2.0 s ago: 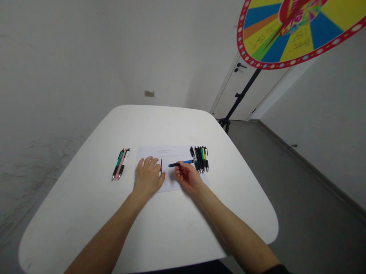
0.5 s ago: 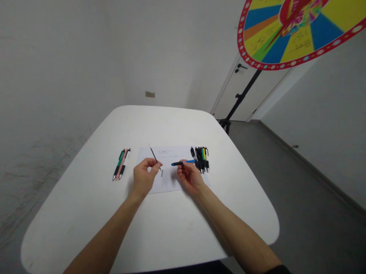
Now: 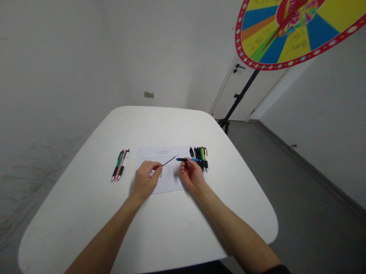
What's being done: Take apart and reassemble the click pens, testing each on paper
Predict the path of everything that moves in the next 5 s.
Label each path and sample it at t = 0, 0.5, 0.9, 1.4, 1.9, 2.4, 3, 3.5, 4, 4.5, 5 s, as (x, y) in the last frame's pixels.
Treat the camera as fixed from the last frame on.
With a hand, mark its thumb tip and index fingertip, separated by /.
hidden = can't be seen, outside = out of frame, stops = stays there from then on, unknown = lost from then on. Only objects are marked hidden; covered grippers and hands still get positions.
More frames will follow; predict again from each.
blue click pen with black grip: (188, 160) (189, 160) (182, 164) stops
small pen spring: (161, 174) (161, 174) (162, 173) (163, 171) (164, 169) (165, 167) (165, 167) (165, 168) hidden hidden hidden
silver pen tip cone: (151, 174) (151, 174) (151, 174) (151, 174) (151, 174) (151, 174) (151, 174) (151, 174) (151, 174) (158, 167) (163, 168)
left hand: (160, 167)/(162, 168) (157, 165)/(159, 167) (165, 168)/(164, 169) (165, 173)/(161, 170) (162, 169)/(161, 170) (162, 167)/(161, 169) (163, 167)/(163, 170) (165, 168)/(164, 170) (161, 169)/(157, 164) (157, 166)/(157, 166) (162, 167)/(161, 167)
right hand: (186, 158)/(186, 160) (187, 157)/(187, 160) (178, 162)/(179, 163) (180, 160)/(181, 162) (181, 160)/(182, 162) (180, 160)/(181, 162) (178, 162)/(179, 163) stops

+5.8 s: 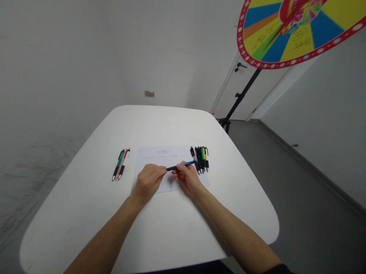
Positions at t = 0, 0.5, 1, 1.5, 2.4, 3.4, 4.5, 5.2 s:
blue click pen with black grip: (181, 165) (180, 166) (179, 166) (179, 166) (180, 166) (181, 166) (196, 166) (197, 166)
silver pen tip cone: (163, 169) (163, 170) (161, 171) (162, 171) (163, 171) hidden (182, 173) (183, 173)
left hand: (165, 172)/(167, 174) (161, 167)/(163, 174) (166, 171)/(164, 165) (166, 172)/(164, 168) (160, 167)/(164, 173) (165, 171)/(165, 175) (166, 178)/(166, 168) (167, 178)/(165, 168)
right hand: (176, 164)/(179, 168) (176, 165)/(178, 168) (174, 166)/(176, 169) (174, 165)/(177, 169) (174, 165)/(177, 168) (175, 165)/(177, 168) (212, 153)/(204, 167) (198, 151)/(197, 161)

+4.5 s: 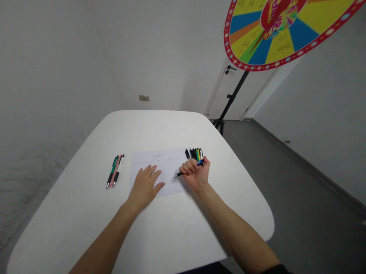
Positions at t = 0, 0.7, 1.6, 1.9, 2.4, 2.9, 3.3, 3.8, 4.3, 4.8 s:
blue click pen with black grip: (190, 168) (191, 168) (192, 154) (191, 154) (192, 154) (195, 155) (209, 156) (218, 160) (214, 153) (206, 159)
silver pen tip cone: (176, 176) (177, 177) (182, 157) (181, 157) (181, 157) (182, 154) (195, 157) hidden hidden hidden
right hand: (206, 154)/(198, 169) (191, 154)/(191, 163) (186, 154)/(189, 156) (186, 154)/(188, 156) (186, 156)/(189, 157) (188, 150)/(190, 156) (210, 141)/(206, 150) (237, 151)/(222, 164) (211, 151)/(213, 148) (207, 160)/(205, 155)

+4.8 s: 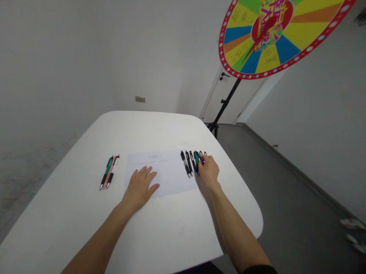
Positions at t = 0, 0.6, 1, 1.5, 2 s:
white click pen with black grip: (113, 171) (113, 171) (116, 160) (121, 164) (159, 174)
left hand: (157, 183)/(156, 173) (156, 184)/(156, 174) (127, 168)/(121, 165) (120, 169)/(113, 172) (155, 175)/(152, 178)
right hand: (202, 161)/(200, 157) (198, 161)/(197, 159) (192, 160)/(192, 159) (187, 162)/(185, 161) (166, 173)/(166, 164)

